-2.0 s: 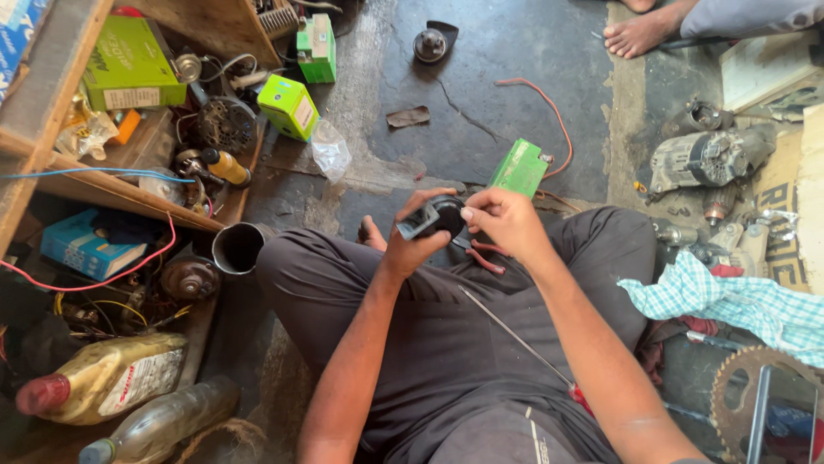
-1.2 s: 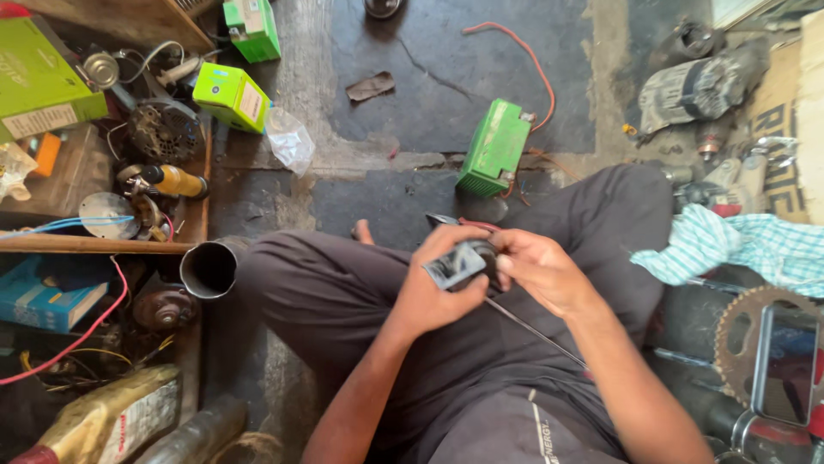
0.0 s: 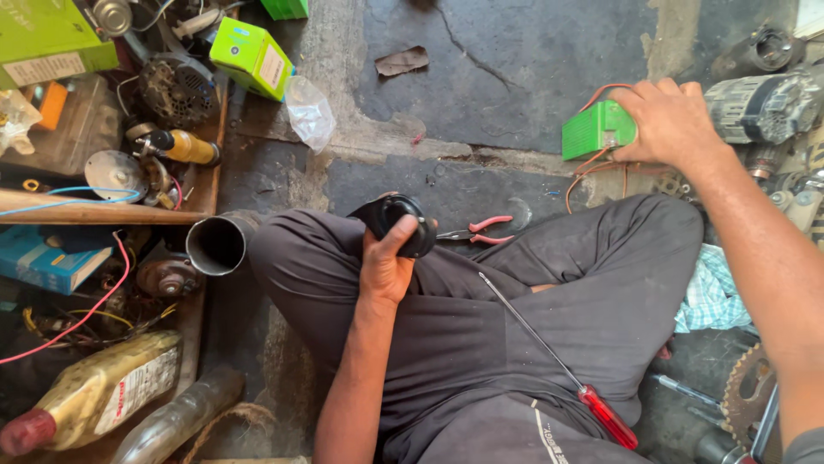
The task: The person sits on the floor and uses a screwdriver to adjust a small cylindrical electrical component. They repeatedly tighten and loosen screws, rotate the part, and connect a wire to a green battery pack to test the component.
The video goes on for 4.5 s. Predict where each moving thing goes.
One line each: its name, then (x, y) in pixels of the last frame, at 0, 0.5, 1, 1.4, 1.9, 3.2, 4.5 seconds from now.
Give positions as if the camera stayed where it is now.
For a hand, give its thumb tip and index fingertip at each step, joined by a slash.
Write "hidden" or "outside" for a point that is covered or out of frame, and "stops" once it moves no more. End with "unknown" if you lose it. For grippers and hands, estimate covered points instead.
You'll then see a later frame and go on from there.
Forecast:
small black horn with metal back: (398, 224) (353, 220) (375, 222) (375, 211) (399, 204) (430, 163) (423, 153)
green battery pack with red lead: (600, 130) (592, 128) (488, 143) (489, 137) (500, 149) stops
thin orange wire: (582, 177) (582, 177) (582, 177) (582, 177) (582, 177) (567, 173) (644, 252)
left hand: (409, 219)/(401, 198) (337, 220)/(353, 188) (348, 223)/(357, 176) (343, 210)/(347, 167) (365, 184)/(388, 143) (403, 143)/(439, 132) (406, 135)/(427, 127)
right hand: (614, 158)/(609, 97) (602, 156)/(605, 98) (488, 174)/(488, 111) (475, 164)/(476, 105) (524, 158)/(540, 90) (542, 212)/(537, 197) (701, 169)/(704, 145)

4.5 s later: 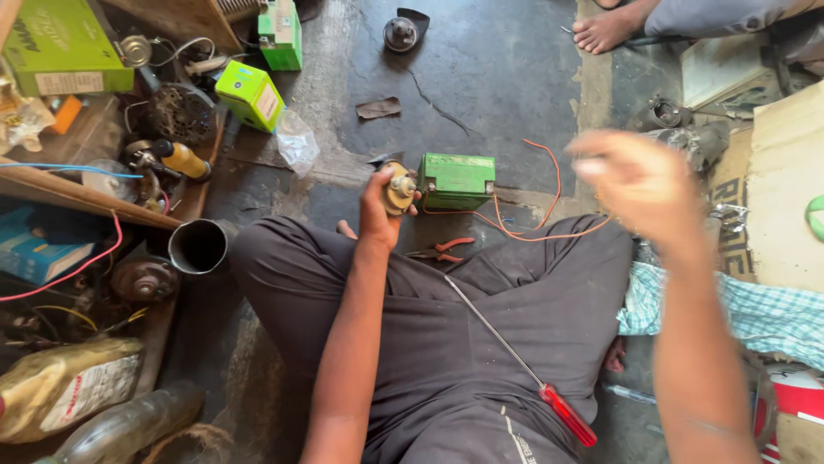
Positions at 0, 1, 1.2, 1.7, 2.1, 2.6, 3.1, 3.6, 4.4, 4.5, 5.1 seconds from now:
small black horn with metal back: (397, 187) (414, 160) (419, 168) (419, 165) stops
thin orange wire: (566, 236) (576, 223) (584, 227) (580, 221) (581, 224) (586, 225) (581, 231) (577, 228) stops
left hand: (383, 171)/(400, 167) (426, 185)/(409, 136) (428, 187)/(414, 137) (428, 187)/(411, 135) (428, 185)/(411, 136) (428, 185)/(412, 137) (430, 181)/(408, 132) (431, 180)/(410, 134) (423, 182)/(410, 141) stops
right hand: (592, 169)/(591, 155) (487, 208)/(488, 220) (477, 210)/(476, 211) (455, 173)/(453, 166) (451, 174)/(450, 167) (450, 173)/(451, 166) (449, 173)/(448, 165) (448, 176)/(447, 169) (445, 175)/(445, 166) stops

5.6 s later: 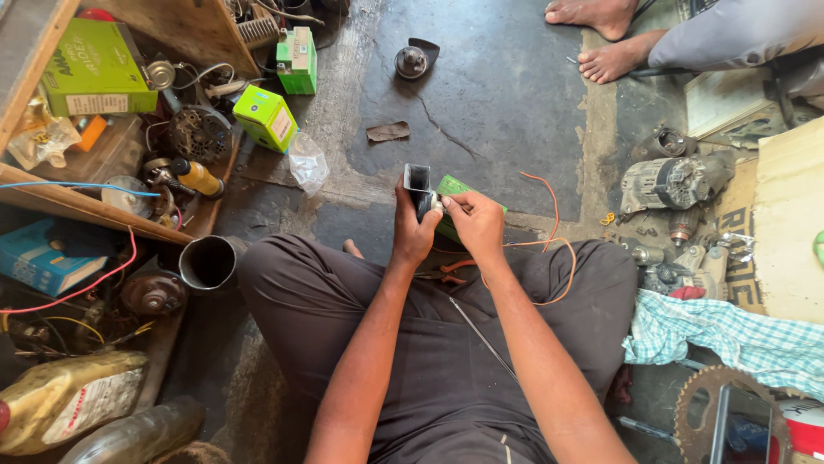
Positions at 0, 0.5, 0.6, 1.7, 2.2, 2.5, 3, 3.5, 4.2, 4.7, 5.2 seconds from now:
small black horn with metal back: (421, 192) (436, 213) (436, 215) (445, 223) (452, 227) (455, 230) (461, 233) (474, 243) (497, 267) (484, 263) (489, 280)
thin orange wire: (572, 255) (562, 261) (563, 261) (566, 264) (574, 259) (565, 260) (570, 258) (517, 293) (541, 297) (537, 300) (555, 229)
left hand: (434, 208)/(412, 171) (464, 229)/(432, 194) (467, 232)/(435, 195) (476, 242)/(445, 203) (479, 249)/(452, 205) (481, 248)/(453, 205) (485, 257)/(463, 213) (491, 265)/(472, 218) (500, 292)/(500, 242) (475, 304)/(498, 225) (479, 251)/(503, 247)
right hand: (447, 200)/(450, 198) (464, 204)/(461, 203) (468, 206)/(464, 205) (479, 213)/(475, 212) (477, 212)/(478, 217) (486, 218)/(485, 221) (489, 232)/(491, 220) (498, 239)/(494, 227) (523, 264)/(517, 254) (515, 262)/(509, 251) (514, 284)/(507, 263)

